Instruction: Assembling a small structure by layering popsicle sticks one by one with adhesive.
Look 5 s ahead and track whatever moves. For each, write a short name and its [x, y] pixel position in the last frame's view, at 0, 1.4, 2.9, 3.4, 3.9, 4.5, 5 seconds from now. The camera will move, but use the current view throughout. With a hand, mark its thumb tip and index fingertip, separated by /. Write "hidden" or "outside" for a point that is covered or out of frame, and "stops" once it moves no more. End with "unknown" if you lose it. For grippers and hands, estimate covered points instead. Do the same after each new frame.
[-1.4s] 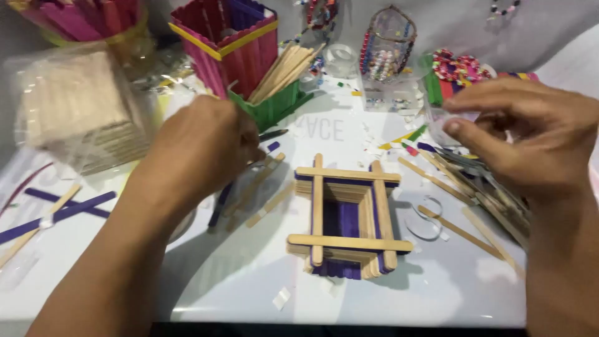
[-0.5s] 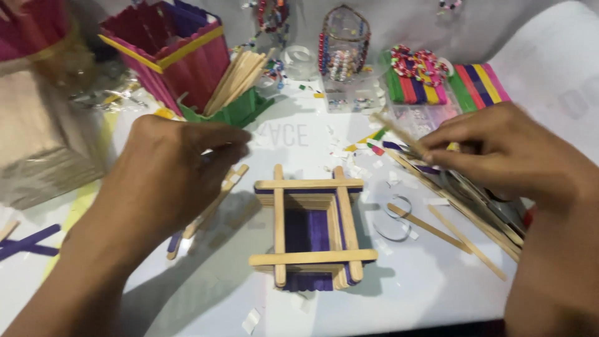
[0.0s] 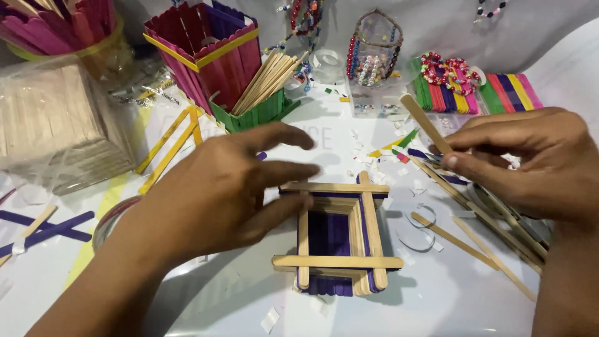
plain wooden popsicle stick: [432, 134] [404, 167] [415, 146] [393, 293] [432, 245] hidden hidden
wooden popsicle stick with white tape pieces: [268, 182] [268, 182] [268, 182] [268, 182] [268, 182] [268, 182] [246, 198]
left hand: [309, 199]/[313, 174] [327, 232]/[319, 218] [336, 329]/[347, 293] [330, 287]/[311, 288] [331, 260]/[308, 268] [225, 208]/[214, 188] [239, 179]/[238, 187]
right hand: [438, 158]/[438, 146] [412, 181]/[409, 174] [399, 182]/[404, 171] [400, 282]/[397, 288] [415, 249]/[414, 241] [454, 174]/[474, 155] [434, 175]/[436, 155]

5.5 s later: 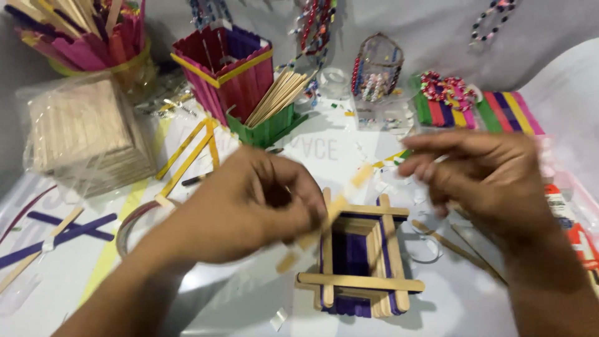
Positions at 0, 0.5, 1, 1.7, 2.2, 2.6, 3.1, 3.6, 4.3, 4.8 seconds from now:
wooden popsicle stick with white tape pieces: [325, 220] [348, 248] [345, 256] [346, 270] [359, 255] [342, 282] [358, 287] [371, 273] [379, 278] [364, 264]
left hand: [323, 216]/[322, 224] [359, 242]/[360, 253] [358, 236]/[364, 241] [369, 247]/[362, 255] [363, 264]/[362, 268] [373, 273]/[364, 271] [370, 284]/[379, 266] [379, 266]/[389, 257] [382, 271]/[387, 263] [366, 243]/[374, 234]
right hand: [415, 172]/[409, 146] [389, 199]/[382, 183] [384, 203]/[376, 186] [386, 228]/[381, 226] [380, 246]/[378, 236] [386, 255]/[381, 245] [405, 240]/[388, 227] [383, 247]/[376, 214] [385, 248]/[377, 226] [400, 219]/[403, 216]

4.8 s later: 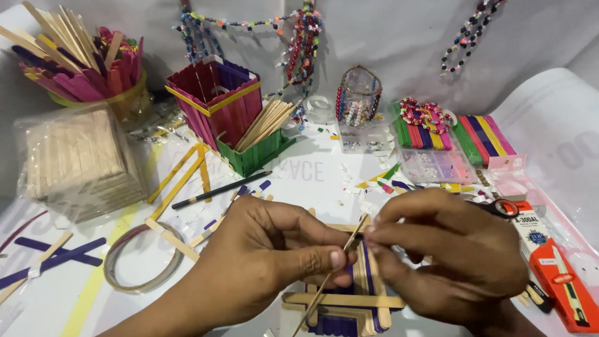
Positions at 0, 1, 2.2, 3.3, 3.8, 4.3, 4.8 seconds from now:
wooden popsicle stick with white tape pieces: [329, 276] [333, 301] [337, 272] [342, 283] [345, 281] [347, 283] [353, 285]
left hand: [342, 260]/[351, 251] [352, 290]/[355, 298] [335, 277]/[345, 269] [354, 272]/[359, 256] [355, 277]/[358, 262] [353, 270]/[362, 259] [359, 279]/[363, 262]
right hand: [372, 236]/[375, 233] [358, 290]/[364, 280] [378, 283]/[374, 253] [356, 253]/[360, 254] [353, 250]/[365, 262] [356, 259]/[365, 258] [359, 254]/[372, 266]

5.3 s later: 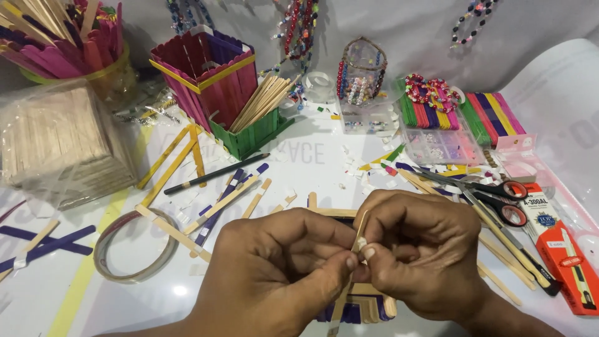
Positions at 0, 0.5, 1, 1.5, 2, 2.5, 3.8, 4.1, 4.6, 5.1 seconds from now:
wooden popsicle stick with white tape pieces: [348, 277] [348, 269] [355, 273] [349, 278] [349, 274] [353, 278] [354, 254] [355, 241] [331, 255] [341, 246]
left hand: [356, 265]/[358, 248] [365, 270]/[369, 253] [353, 267]/[352, 275] [362, 260]/[362, 266] [358, 257]/[360, 256] [361, 253]/[373, 249] [367, 267]/[356, 222] [363, 251]/[355, 232] [347, 251]/[353, 237] [355, 247]/[350, 242]
right hand: [359, 244]/[371, 250] [349, 257]/[372, 264] [354, 268]/[363, 269] [366, 268]/[365, 266] [375, 246]/[379, 259] [373, 243]/[377, 262] [387, 234]/[380, 248] [381, 229]/[371, 246] [386, 232]/[366, 242] [364, 237]/[367, 242]

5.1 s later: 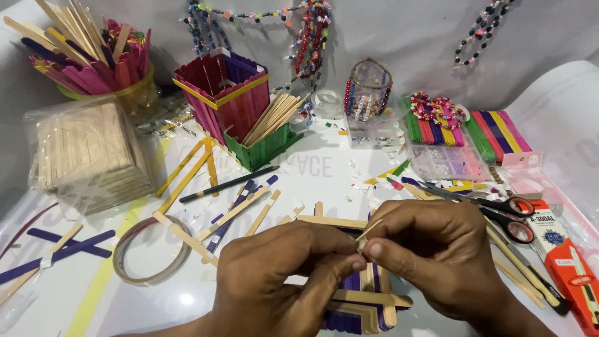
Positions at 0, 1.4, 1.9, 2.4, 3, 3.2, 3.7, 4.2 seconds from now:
wooden popsicle stick with white tape pieces: [346, 255] [342, 273] [338, 272] [337, 277] [339, 277] [339, 286] [342, 280] [341, 280]
left hand: [359, 255]/[354, 250] [344, 273]/[352, 265] [353, 273]/[362, 265] [351, 276]/[356, 257] [349, 272]/[355, 268] [350, 281]/[357, 271] [354, 275]/[358, 268] [348, 276]/[347, 277]
right hand: [368, 247]/[371, 252] [359, 271]/[365, 278] [360, 268]/[361, 275] [364, 268]/[366, 269] [362, 266]/[362, 267] [362, 272]/[369, 280] [368, 268]/[370, 268] [362, 269]/[368, 273]

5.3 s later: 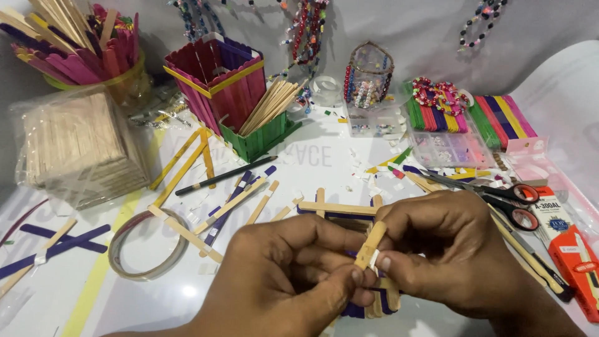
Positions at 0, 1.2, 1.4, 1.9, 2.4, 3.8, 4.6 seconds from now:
wooden popsicle stick with white tape pieces: [356, 270] [338, 252] [335, 236] [334, 219] [356, 297] [355, 317] [332, 276]
left hand: [365, 275]/[376, 248] [347, 236]/[359, 228] [338, 215]/[336, 211] [323, 210]/[317, 210] [374, 308]/[384, 304] [368, 308]/[373, 306] [363, 272]/[360, 272]
right hand: [372, 258]/[385, 267] [395, 189]/[394, 202] [415, 172]/[415, 162] [362, 265]/[373, 262] [385, 261]/[377, 255] [408, 288]/[386, 285] [384, 289]/[389, 258]

